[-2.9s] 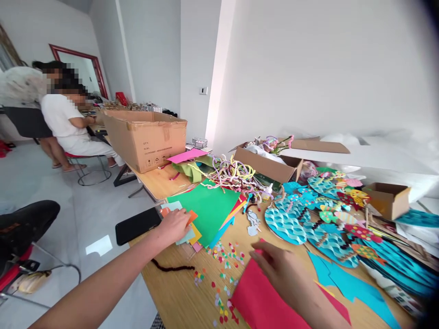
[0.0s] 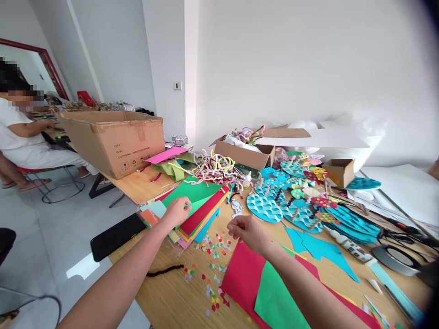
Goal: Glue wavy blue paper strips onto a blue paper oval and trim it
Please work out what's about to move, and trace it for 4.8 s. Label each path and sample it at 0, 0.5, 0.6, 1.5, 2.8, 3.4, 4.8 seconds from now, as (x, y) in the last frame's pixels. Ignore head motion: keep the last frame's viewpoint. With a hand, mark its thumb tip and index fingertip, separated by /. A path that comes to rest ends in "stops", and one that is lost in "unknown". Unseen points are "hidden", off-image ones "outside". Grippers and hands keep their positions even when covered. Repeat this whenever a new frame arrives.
left hand: (189, 207)/(190, 206) (184, 210)/(194, 201) (185, 212)/(195, 209) (195, 231)/(197, 223) (193, 224)/(204, 210) (180, 213)/(191, 209) (176, 214)/(187, 216)
right hand: (230, 226)/(229, 233) (211, 218)/(207, 221) (210, 219)/(207, 222) (205, 220)/(204, 225) (206, 223)/(198, 219) (204, 235)/(194, 229) (182, 237)/(189, 223)

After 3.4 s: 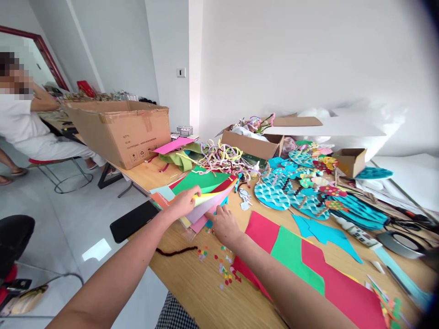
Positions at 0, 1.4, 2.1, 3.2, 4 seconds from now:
light pink paper sheet: (206, 208) (209, 203) (210, 201) (196, 218) (196, 217)
left hand: (192, 201)/(202, 197) (188, 202)/(198, 203) (188, 204)/(200, 202) (184, 207)/(189, 211) (186, 208)/(194, 210)
right hand: (215, 221)/(205, 216) (194, 223)/(200, 210) (195, 215)/(200, 220) (200, 210)/(201, 216) (200, 223)/(200, 222)

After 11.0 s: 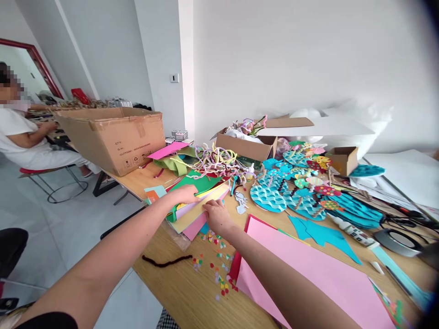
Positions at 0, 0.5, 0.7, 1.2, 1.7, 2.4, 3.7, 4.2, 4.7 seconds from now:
left hand: (199, 201)/(197, 197) (193, 208)/(197, 201) (187, 209)/(198, 195) (183, 210)/(188, 191) (180, 207)/(178, 197) (185, 207)/(188, 199) (190, 211)/(197, 201) (190, 212)/(199, 205) (193, 222)/(201, 204)
right hand: (208, 212)/(202, 211) (184, 220)/(199, 208) (182, 224)/(199, 210) (177, 229)/(197, 209) (178, 229)/(196, 210) (199, 214)/(197, 215) (205, 203)/(204, 204) (209, 213)/(209, 205) (209, 211)/(210, 205)

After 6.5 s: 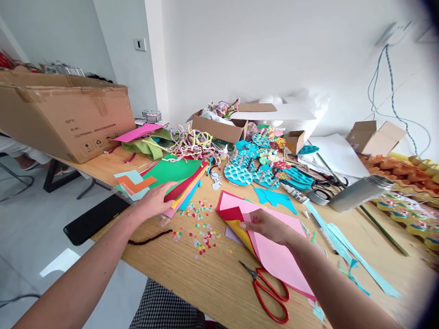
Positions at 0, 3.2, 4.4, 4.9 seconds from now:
light pink paper sheet: (271, 242) (260, 223) stops
red paper sheet: (232, 215) (210, 230) stops
left hand: (172, 200)/(177, 184) (163, 178)/(156, 187) (163, 194)/(169, 183) (156, 190)/(164, 179)

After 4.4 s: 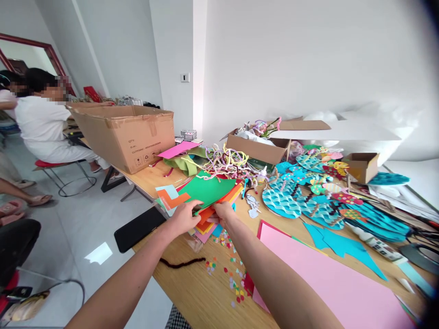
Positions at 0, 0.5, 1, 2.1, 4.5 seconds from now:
orange paper sheet: (218, 204) hidden hidden (354, 316) (337, 308)
left hand: (198, 215)/(204, 204) (191, 209)/(198, 198) (189, 209)/(197, 196) (191, 211)/(196, 199) (200, 214)/(195, 216)

